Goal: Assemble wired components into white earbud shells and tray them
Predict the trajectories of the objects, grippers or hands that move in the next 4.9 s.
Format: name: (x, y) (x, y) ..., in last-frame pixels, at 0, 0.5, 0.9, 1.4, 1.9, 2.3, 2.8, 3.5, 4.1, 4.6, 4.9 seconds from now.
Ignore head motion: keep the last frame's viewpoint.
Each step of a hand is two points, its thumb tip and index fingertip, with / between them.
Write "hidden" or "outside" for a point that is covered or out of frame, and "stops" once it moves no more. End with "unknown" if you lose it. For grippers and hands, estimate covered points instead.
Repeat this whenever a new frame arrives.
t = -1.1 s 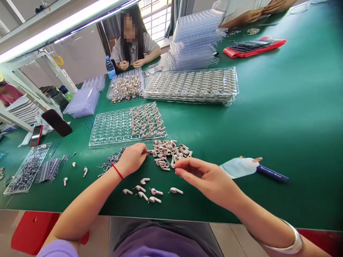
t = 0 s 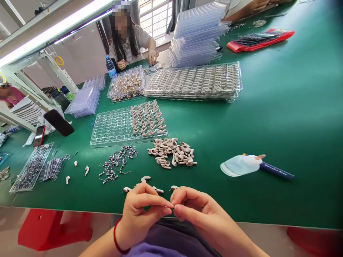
white earbud shell: hidden (159, 198) (160, 201) (159, 206) (160, 209) (162, 210) (167, 214) (168, 214) (170, 218) stops
small wired component: (173, 208) (173, 202) (168, 207) (171, 208) (173, 207) (173, 210) (175, 214) (173, 211) (174, 215) hidden hidden
left hand: (173, 212)/(173, 206) (159, 198)/(156, 194) (163, 203)/(162, 197) (163, 211)/(161, 204) (165, 216)/(164, 206) (168, 218)/(165, 207) (170, 222)/(170, 218) (167, 210)/(171, 218) (173, 217)/(172, 224) (173, 220)/(175, 225) (173, 218)/(176, 223)
right hand: (173, 207)/(174, 212) (185, 207)/(185, 210) (179, 209)/(176, 211) (181, 208)/(182, 214) (184, 210)/(183, 216) (189, 218)/(180, 221) (180, 213)/(180, 218) (173, 211)/(172, 217) (177, 212)/(172, 219) (175, 216)/(169, 221) (176, 217)/(170, 221)

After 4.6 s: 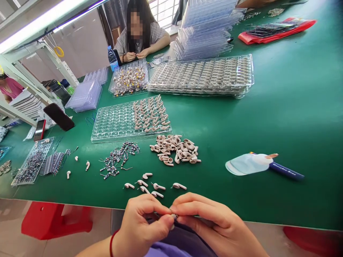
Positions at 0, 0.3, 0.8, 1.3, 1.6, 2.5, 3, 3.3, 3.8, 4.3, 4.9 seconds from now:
white earbud shell: (173, 218) (173, 217) (163, 172) stops
white earbud shell: hidden hidden hidden hidden hidden hidden hidden (155, 147) (157, 182) (156, 193) (159, 195)
small wired component: hidden hidden (138, 146) (136, 145) (147, 157) (170, 182) (176, 182) (179, 182) (175, 185) (175, 194) (175, 196)
left hand: (176, 217)/(177, 222) (175, 216)/(177, 220) (166, 174)/(166, 174) (132, 152)/(136, 148) (148, 160)/(147, 157) (174, 186)/(171, 180) (158, 162)/(158, 165) (152, 151)/(156, 152) (162, 188)/(163, 178) (151, 186)/(154, 191) (153, 189)/(155, 194)
right hand: (178, 213)/(172, 218) (179, 215)/(172, 219) (137, 148)/(137, 145) (136, 149)/(134, 144) (148, 157)/(149, 159) (172, 181)/(171, 184) (181, 185)/(181, 189) (185, 182)/(183, 184) (186, 190)/(180, 187) (184, 198)/(181, 197) (185, 200)/(182, 203)

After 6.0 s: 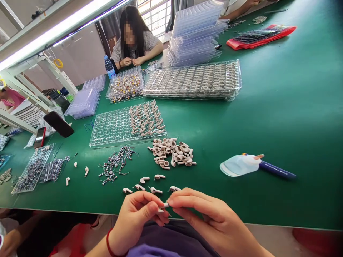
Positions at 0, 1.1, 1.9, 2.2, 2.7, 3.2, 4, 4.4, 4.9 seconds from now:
white earbud shell: (163, 207) (165, 215) (166, 217) (164, 217) (133, 181) hidden hidden hidden hidden
white earbud shell: hidden hidden hidden hidden hidden hidden (152, 155) (154, 165) (157, 182)
small wired component: (169, 205) (170, 213) hidden hidden hidden hidden hidden hidden hidden
small wired component: hidden hidden hidden hidden (131, 150) (148, 146) (174, 175) (170, 175) (172, 180)
left hand: (158, 206)/(162, 207) (169, 217)/(164, 216) (173, 220)/(166, 221) (171, 221)/(166, 221) (134, 179)/(135, 180) (144, 160)/(147, 159) (149, 162)/(153, 160) (150, 163)/(146, 161) (150, 163)/(149, 165)
right hand: (178, 207)/(169, 210) (174, 210)/(169, 214) (169, 216)/(170, 223) (167, 217)/(169, 225) (129, 153)/(129, 148) (145, 147)/(150, 149) (178, 176)/(176, 173) (174, 177)/(173, 176) (176, 184)/(177, 183)

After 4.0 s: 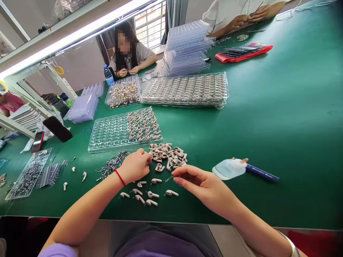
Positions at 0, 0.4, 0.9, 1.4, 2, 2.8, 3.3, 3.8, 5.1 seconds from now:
white earbud shell: (150, 160) (151, 169) (155, 186) (160, 213) (158, 215) (152, 202) (151, 199) (152, 200) (162, 209)
small wired component: (170, 178) (166, 179) (168, 184) (165, 202) (162, 206) (166, 205) (166, 201) (166, 201) (171, 208)
left hand: (147, 166)/(151, 164) (148, 168)/(144, 166) (148, 168)/(146, 169) (165, 206)/(164, 201) (165, 212)/(164, 207) (150, 199)/(149, 188) (148, 200)/(145, 198) (150, 203)/(146, 199) (164, 216)/(162, 209)
right hand: (174, 179)/(173, 177) (170, 181)/(169, 180) (172, 187)/(173, 187) (174, 208)/(173, 209) (171, 210)/(171, 212) (177, 210)/(174, 214) (181, 210)/(173, 212) (185, 211)/(171, 211) (183, 208)/(180, 214)

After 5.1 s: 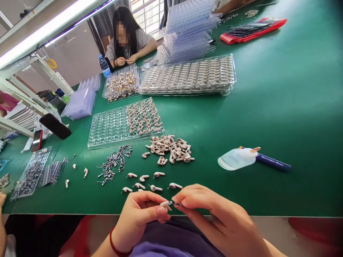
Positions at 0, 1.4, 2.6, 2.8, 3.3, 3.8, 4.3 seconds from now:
white earbud shell: (166, 205) (168, 209) (172, 214) (171, 214) (170, 214) (165, 210) (167, 209)
left hand: (168, 211)/(165, 204) (171, 210)/(167, 211) (174, 215)/(174, 216) (173, 216)/(175, 216) (172, 216)/(173, 215) (165, 208)/(164, 210) (167, 212)/(164, 209)
right hand: (187, 203)/(185, 210) (177, 205)/(170, 210) (180, 209)/(174, 215) (179, 210)/(174, 215) (179, 210)/(174, 214) (204, 192)/(202, 184) (175, 209)/(174, 209)

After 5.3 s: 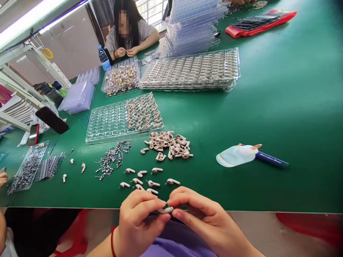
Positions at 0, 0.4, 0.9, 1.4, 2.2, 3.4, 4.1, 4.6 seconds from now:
white earbud shell: (166, 210) (167, 213) (160, 208) (147, 204) (148, 204) (148, 207) (151, 220) (152, 219)
translucent glue bottle: (237, 155) (237, 155) (237, 155) (248, 176) (186, 223) hidden (159, 234) (158, 232)
left hand: (167, 215)/(168, 205) (166, 214)/(172, 212) (154, 209)/(161, 208) (143, 204)/(147, 204) (144, 203)/(147, 205) (144, 208)/(147, 206) (154, 218)/(154, 227) (153, 217)/(154, 226)
right hand: (174, 209)/(170, 210) (174, 210)/(170, 214) (206, 184)/(209, 177) (219, 175)/(233, 164) (186, 232)/(181, 213) unknown

